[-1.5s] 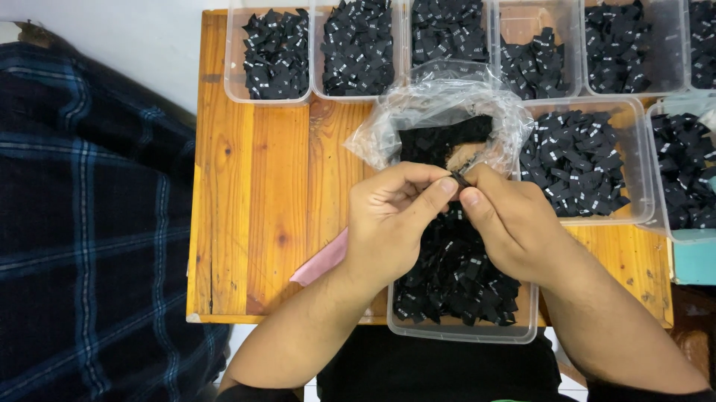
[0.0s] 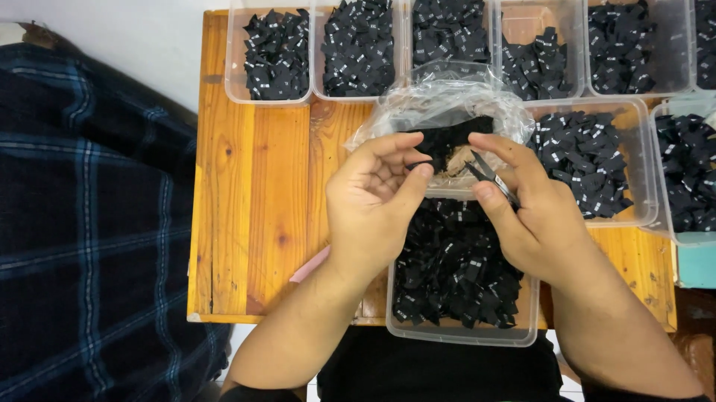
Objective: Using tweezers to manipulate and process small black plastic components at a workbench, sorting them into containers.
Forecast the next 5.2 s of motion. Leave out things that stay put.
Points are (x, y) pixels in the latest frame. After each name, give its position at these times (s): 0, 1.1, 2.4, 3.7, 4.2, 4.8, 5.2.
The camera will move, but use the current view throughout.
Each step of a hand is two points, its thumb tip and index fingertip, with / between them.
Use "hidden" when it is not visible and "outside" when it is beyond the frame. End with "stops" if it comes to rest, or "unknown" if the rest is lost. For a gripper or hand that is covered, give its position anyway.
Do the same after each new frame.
black thread snips: (496, 182) (471, 187) (463, 187) (528, 185) (504, 190) (521, 183) (524, 177)
small black fabric label: (420, 165) (452, 178) (448, 179) (466, 185) (454, 183) (466, 187) (469, 185)
left hand: (429, 168)/(418, 138) (449, 183)/(452, 178) (446, 184)/(449, 184) (457, 189)/(468, 176) (457, 193)/(449, 155) (467, 198)/(458, 156) (469, 198)/(467, 184)
right hand: (482, 187)/(477, 139) (475, 200)/(471, 200) (468, 198)/(471, 207) (486, 186)/(490, 167) (462, 197)/(471, 198) (478, 191)/(479, 185) (480, 184)/(483, 184)

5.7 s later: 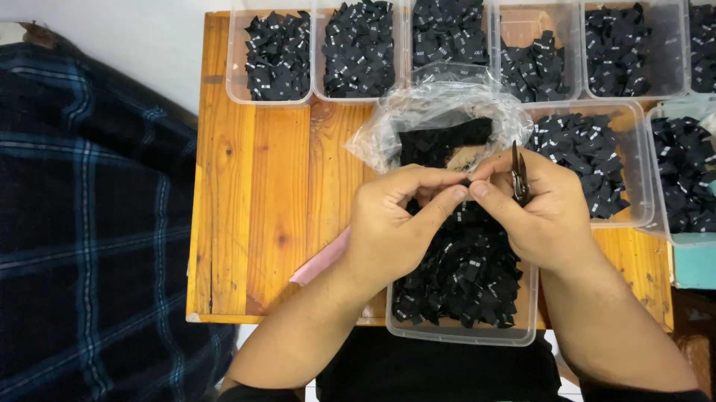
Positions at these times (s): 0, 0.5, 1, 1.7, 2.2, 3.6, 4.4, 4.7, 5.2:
black thread snips: (519, 179) (518, 180) (520, 179) (489, 194) (488, 199) (478, 202) (469, 187) stops
small black fabric label: (465, 182) (466, 183) (468, 187) (451, 193) (454, 197) (450, 195) (443, 173) stops
left hand: (465, 193)/(467, 177) (462, 191)/(463, 182) (464, 193)/(469, 179) (447, 192)/(451, 200) (449, 197)/(453, 203) (448, 195)/(450, 203) (441, 182)/(444, 175) stops
right hand: (478, 181)/(478, 182) (475, 187)/(476, 181) (482, 185)/(482, 188) (480, 203)/(466, 181) (477, 210)/(463, 185) (469, 211)/(455, 196) (474, 196)/(455, 186) (473, 199)/(455, 183) (472, 200)/(457, 188)

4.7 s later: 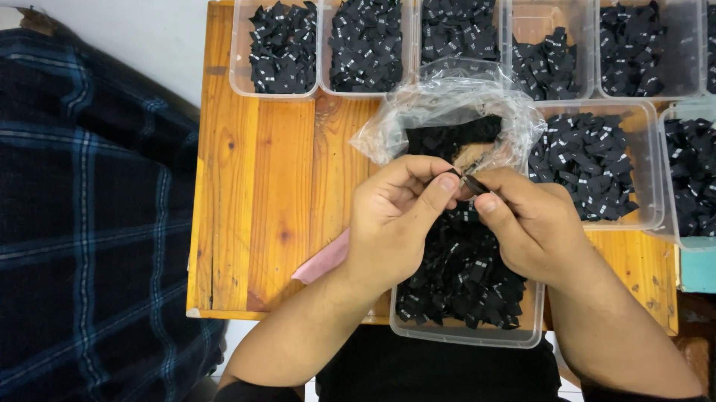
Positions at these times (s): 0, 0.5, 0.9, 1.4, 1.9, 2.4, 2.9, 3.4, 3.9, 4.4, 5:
black thread snips: (478, 188) (477, 188) (475, 187) (474, 179) (525, 171) (531, 175) (574, 159) (585, 20) (574, 70) (564, 173) (560, 185)
small black fabric label: (454, 173) (457, 176) (455, 173) (453, 169) (461, 173) (473, 182) (508, 159) hidden hidden hidden hidden
left hand: (451, 181)/(457, 174) (455, 184)/(460, 176) (454, 182)/(458, 177) (450, 176)/(452, 172) (446, 182)/(468, 161) (448, 196)/(480, 165) (457, 193)/(478, 173) (464, 213)/(464, 207) (451, 216)/(463, 210) (429, 217)/(457, 224) (463, 220)/(470, 222)
right hand: (483, 199)/(464, 182) (482, 200)/(466, 187) (480, 196)/(468, 191) (483, 188)/(469, 190) (492, 175)/(490, 169) (491, 176)/(491, 173) (531, 154)/(531, 155) (554, 32)/(558, 43) (554, 65)/(542, 37) (524, 176)/(510, 172) (510, 189)/(499, 181)

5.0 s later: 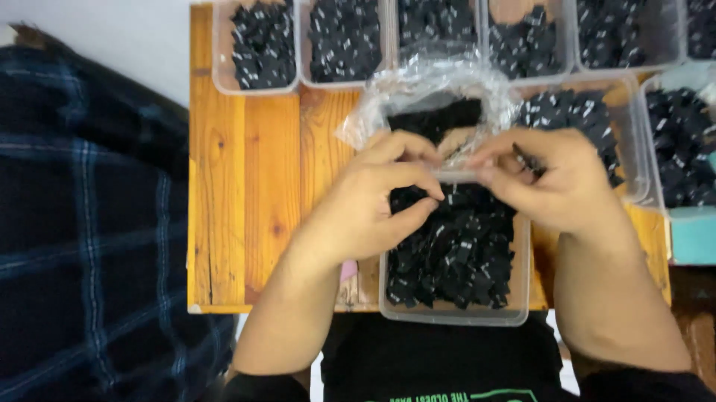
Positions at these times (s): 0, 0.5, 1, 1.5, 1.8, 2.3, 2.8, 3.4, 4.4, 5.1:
black thread snips: (528, 161) (548, 135) (528, 136) (521, 143) (527, 137) (530, 142) (496, 141) (484, 160) (476, 164) (473, 163)
small black fabric label: hidden (479, 142) (465, 143) (462, 144) (465, 142) (465, 148) (456, 144) (440, 137) (431, 143) (433, 143)
left hand: (435, 200)/(440, 202) (471, 158)/(476, 139) (465, 150)/(467, 138) (461, 148)/(466, 134) (467, 150)/(472, 130) (463, 147)/(464, 133) (451, 146)/(453, 145) (441, 143)/(443, 135) (438, 143)/(447, 152) (438, 144)/(447, 151)
right hand: (481, 168)/(471, 162) (494, 144)/(492, 125) (479, 140)/(478, 135) (474, 152)/(474, 142) (478, 142)/(477, 136) (474, 148)/(475, 140) (501, 145)/(475, 136) (476, 166)/(467, 156) (465, 170)/(458, 157) (463, 166)/(455, 157)

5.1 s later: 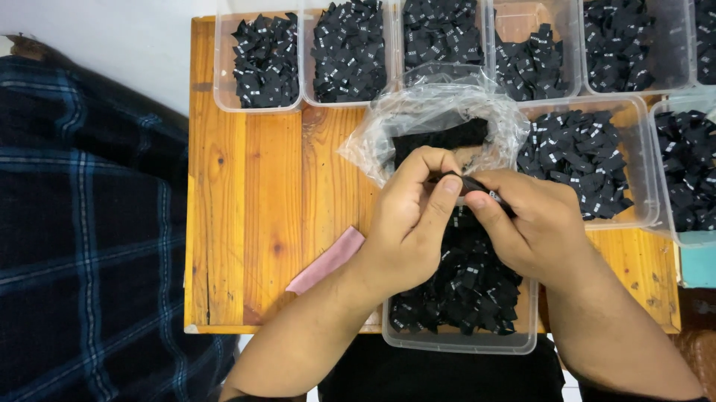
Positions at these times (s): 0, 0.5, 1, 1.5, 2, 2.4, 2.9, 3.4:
small black fabric label: (445, 175) (445, 169) (456, 172) (460, 176) (462, 179) (464, 182) (456, 175) (456, 178)

